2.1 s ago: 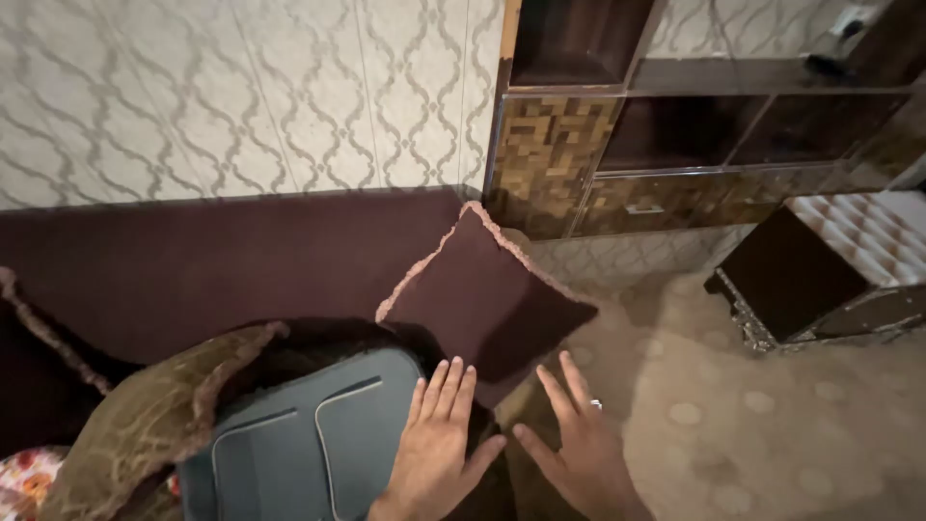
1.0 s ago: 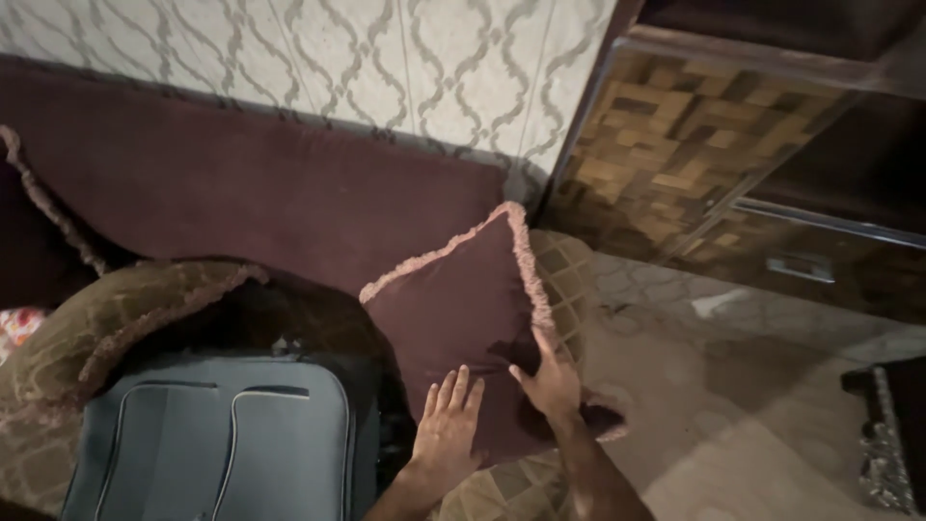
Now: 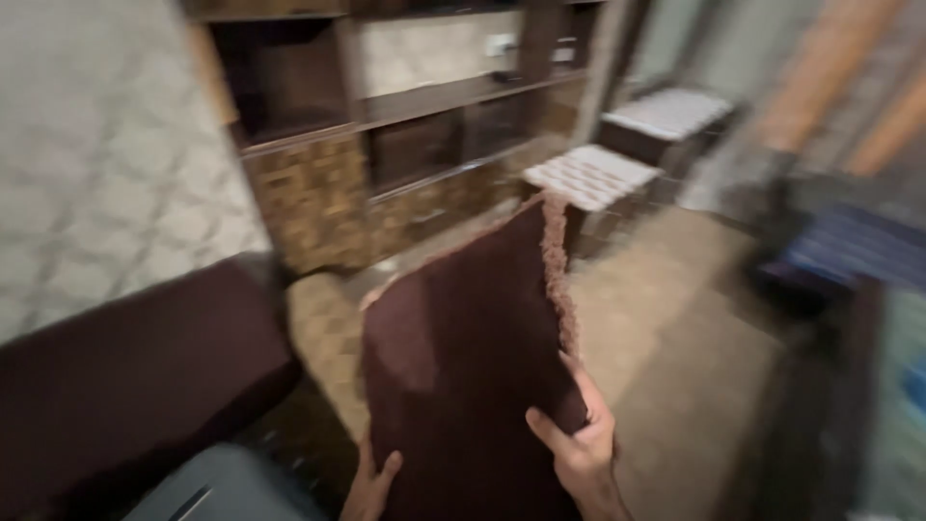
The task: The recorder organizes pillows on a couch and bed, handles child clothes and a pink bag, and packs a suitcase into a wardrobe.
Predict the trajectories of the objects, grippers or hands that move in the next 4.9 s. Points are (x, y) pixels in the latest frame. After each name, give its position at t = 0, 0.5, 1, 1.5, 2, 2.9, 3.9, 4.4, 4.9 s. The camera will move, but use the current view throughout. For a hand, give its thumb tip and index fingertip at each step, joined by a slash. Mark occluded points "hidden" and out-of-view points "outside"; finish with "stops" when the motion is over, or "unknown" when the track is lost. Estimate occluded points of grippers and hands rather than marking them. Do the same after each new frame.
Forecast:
maroon fringed cushion: (466, 376) outside outside hidden hidden hidden hidden hidden hidden
left hand: (394, 431)/(373, 423) outside outside outside outside outside outside outside outside
right hand: (530, 413)/(556, 359) outside unknown

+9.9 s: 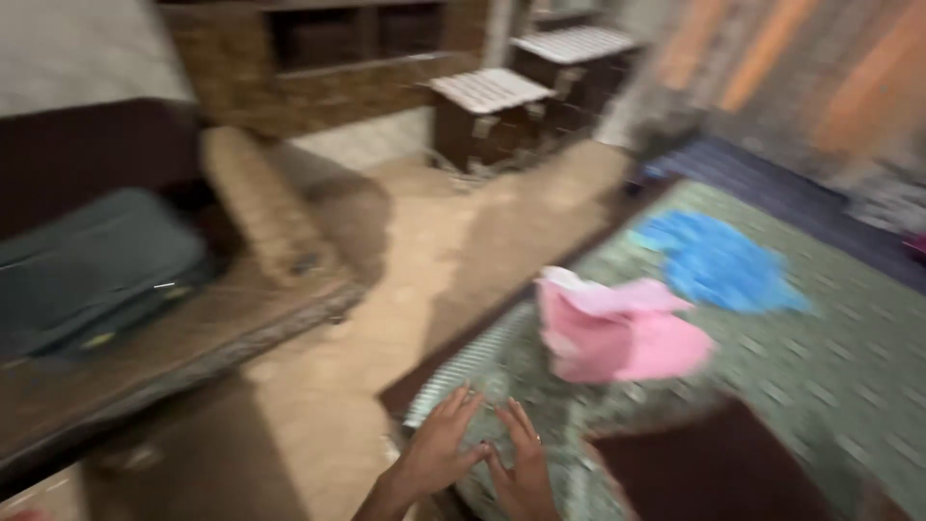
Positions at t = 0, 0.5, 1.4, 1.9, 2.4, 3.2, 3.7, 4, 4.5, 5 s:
left hand: (486, 448)/(480, 391) (271, 359)/(236, 320) outside outside outside outside outside outside outside outside
right hand: (490, 446)/(500, 411) (287, 336)/(287, 307) outside outside outside outside outside outside outside outside

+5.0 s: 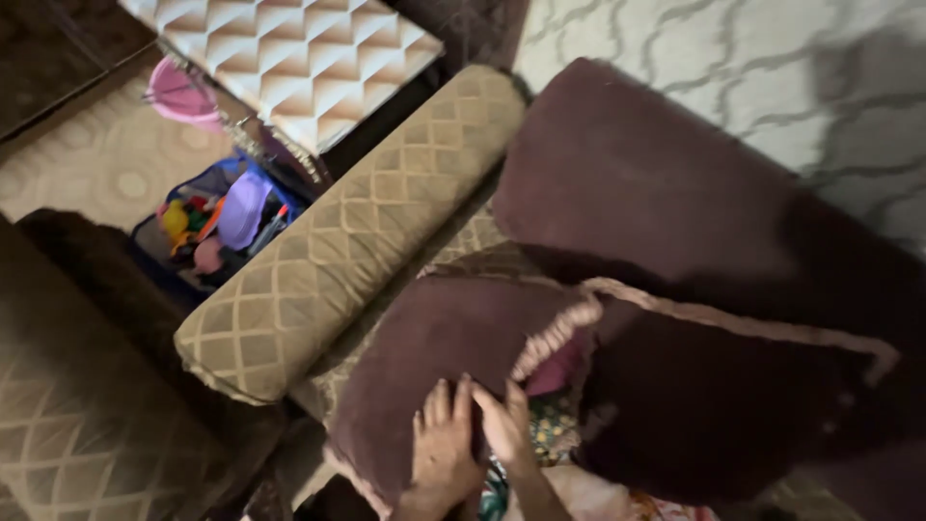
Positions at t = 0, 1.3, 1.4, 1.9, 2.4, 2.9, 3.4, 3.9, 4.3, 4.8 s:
maroon fringed cushion: (441, 369) (668, 402) (703, 414) outside outside outside outside outside hidden hidden
maroon fringed cushion: (723, 398) outside outside outside outside outside hidden hidden hidden hidden
left hand: (492, 473)/(468, 382) outside/(730, 485) outside outside outside unknown
right hand: (476, 386)/(474, 372) outside outside outside outside outside unknown

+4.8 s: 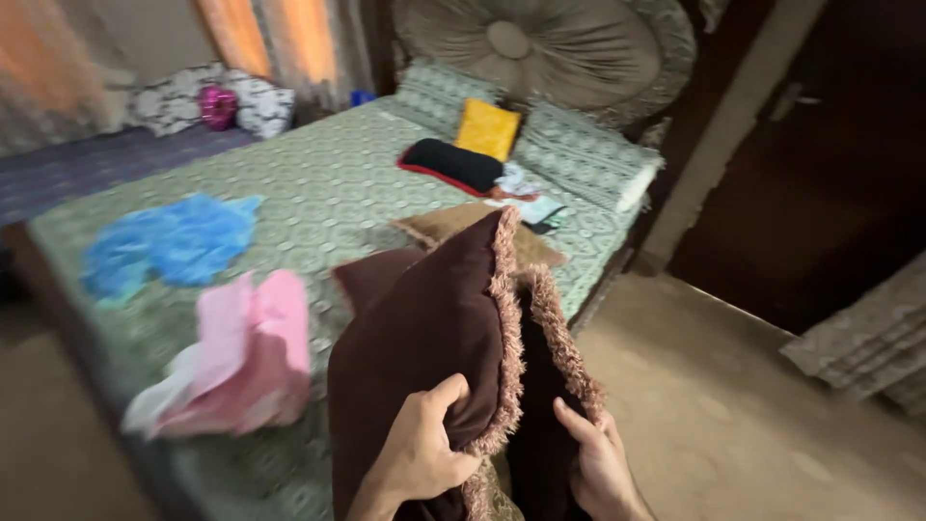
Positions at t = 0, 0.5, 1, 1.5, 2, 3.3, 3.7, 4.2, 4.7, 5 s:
maroon fringed cushion: (422, 362) (500, 270) (491, 191) (443, 175) (411, 184) stops
maroon fringed cushion: (547, 391) (601, 298) (588, 209) (523, 180) (497, 183) stops
left hand: (469, 445)/(452, 415) (577, 269)/(562, 251) (578, 167)/(568, 152) (523, 138)/(520, 121) (513, 163)/(500, 142) (424, 324)/(390, 309) (341, 412)/(289, 406) outside outside outside
right hand: (561, 403)/(550, 390) (627, 258)/(618, 254) (605, 159)/(600, 155) (522, 151)/(524, 145) (515, 159)/(507, 151) (415, 321)/(386, 299) (331, 405)/(294, 379) outside outside/(2, 511) (7, 516)/(17, 451)

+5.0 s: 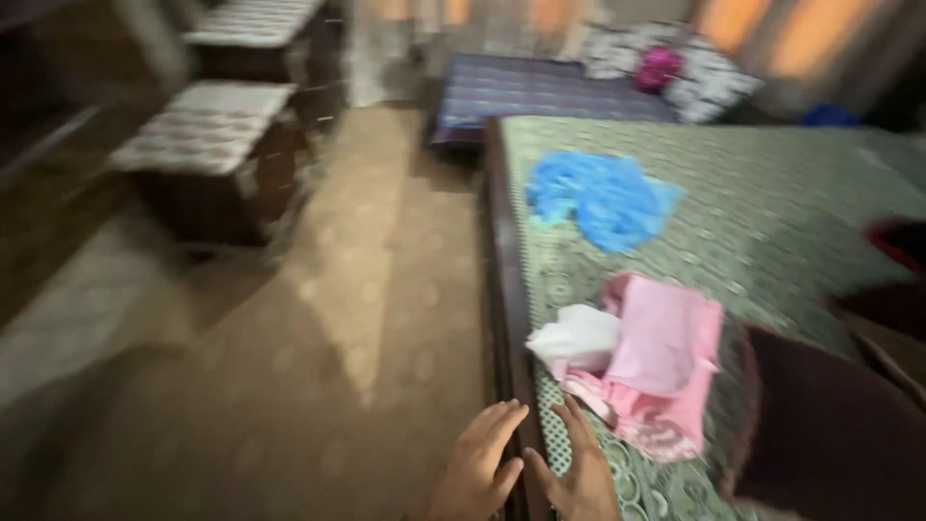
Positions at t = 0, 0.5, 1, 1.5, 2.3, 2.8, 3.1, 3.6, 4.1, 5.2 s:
pink fabric bag: (658, 362) (658, 362) (658, 362) (658, 362) (661, 329) (704, 356) (701, 356) (707, 402) (737, 392) (729, 377)
white cloth: (576, 339) (576, 339) (576, 339) (594, 319) (568, 332) (568, 332) (568, 332) (568, 332) (568, 332) (589, 324)
left hand: (518, 465)/(519, 409) (541, 365)/(559, 331) (579, 313)/(597, 293) (596, 294)/(617, 282) (632, 278)/(678, 250) (666, 304)/(706, 286) (696, 310)/(727, 284) (699, 353)/(744, 333) (666, 336)/(703, 318) (556, 327)/(582, 322)
right hand: (532, 453)/(557, 404) (546, 390)/(588, 373) (584, 372)/(615, 369) (619, 351)/(643, 355) (696, 284)/(738, 287) (746, 305)/(787, 310) (761, 345)/(788, 349) (756, 447)/(781, 482) (678, 341)/(715, 345) (573, 342)/(599, 331)

